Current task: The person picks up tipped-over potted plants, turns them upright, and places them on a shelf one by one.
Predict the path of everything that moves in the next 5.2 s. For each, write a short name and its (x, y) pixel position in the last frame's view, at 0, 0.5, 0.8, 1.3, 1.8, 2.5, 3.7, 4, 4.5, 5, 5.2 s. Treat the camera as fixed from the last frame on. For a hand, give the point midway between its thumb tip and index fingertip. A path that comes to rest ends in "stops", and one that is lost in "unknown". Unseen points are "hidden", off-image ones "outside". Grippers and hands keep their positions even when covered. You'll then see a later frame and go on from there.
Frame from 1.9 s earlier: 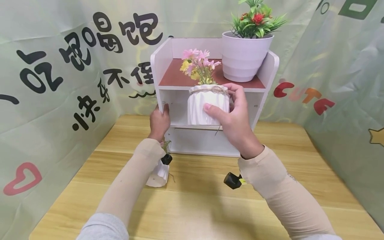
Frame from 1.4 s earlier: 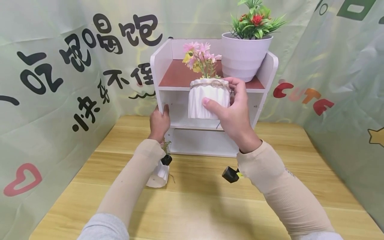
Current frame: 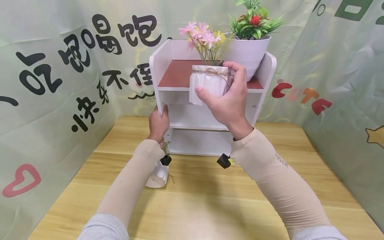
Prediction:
small white pot with pink and yellow flowers: (209, 80) (210, 76) (209, 74) (206, 72) (205, 72) (201, 69) (200, 66) (199, 65) stops
right hand: (214, 75) (215, 71) (213, 69) (209, 66) (208, 67) (202, 66) (200, 64) (200, 61) stops

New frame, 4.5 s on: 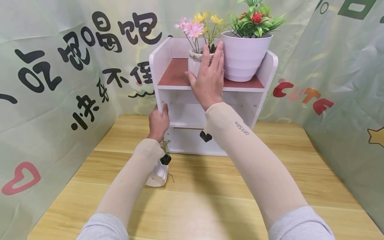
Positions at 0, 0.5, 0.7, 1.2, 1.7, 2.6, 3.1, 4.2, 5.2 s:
right hand: (199, 57) (199, 57) (199, 57) (200, 57) (204, 59) (235, 64) (258, 73) (266, 96) (257, 102)

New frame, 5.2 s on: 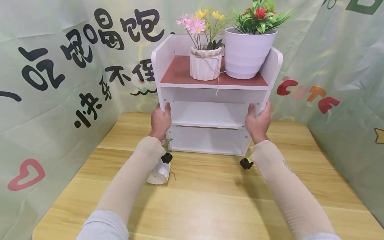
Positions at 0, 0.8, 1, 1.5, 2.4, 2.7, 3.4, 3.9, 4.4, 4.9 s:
left hand: (170, 102) (170, 110) (170, 117) (171, 135) (165, 148) (166, 150) (165, 153) (168, 156) (167, 160) (165, 160)

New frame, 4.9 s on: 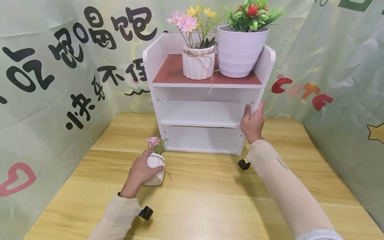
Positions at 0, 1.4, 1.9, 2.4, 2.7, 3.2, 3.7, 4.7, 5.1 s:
small white pot with pink flowers: (154, 165) (148, 155) (146, 149) (145, 145) (143, 143) (142, 136) (141, 132) (144, 121) (144, 115)
left hand: (159, 160) (151, 150) (148, 146) (146, 143) (145, 141) (143, 135) (143, 130) (147, 119) (148, 113)

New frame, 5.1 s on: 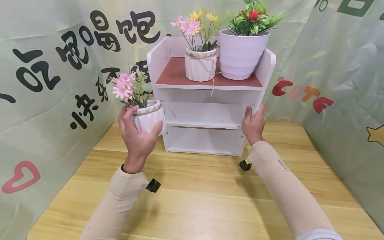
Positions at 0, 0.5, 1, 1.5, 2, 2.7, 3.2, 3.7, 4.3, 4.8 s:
small white pot with pink flowers: (148, 115) (150, 107) (153, 98) (156, 87) (162, 80) (167, 71) (169, 68) (173, 65) stops
left hand: (151, 114) (154, 106) (158, 98) (161, 88) (168, 78) (174, 68) (177, 64) (181, 62) (183, 60) (183, 59)

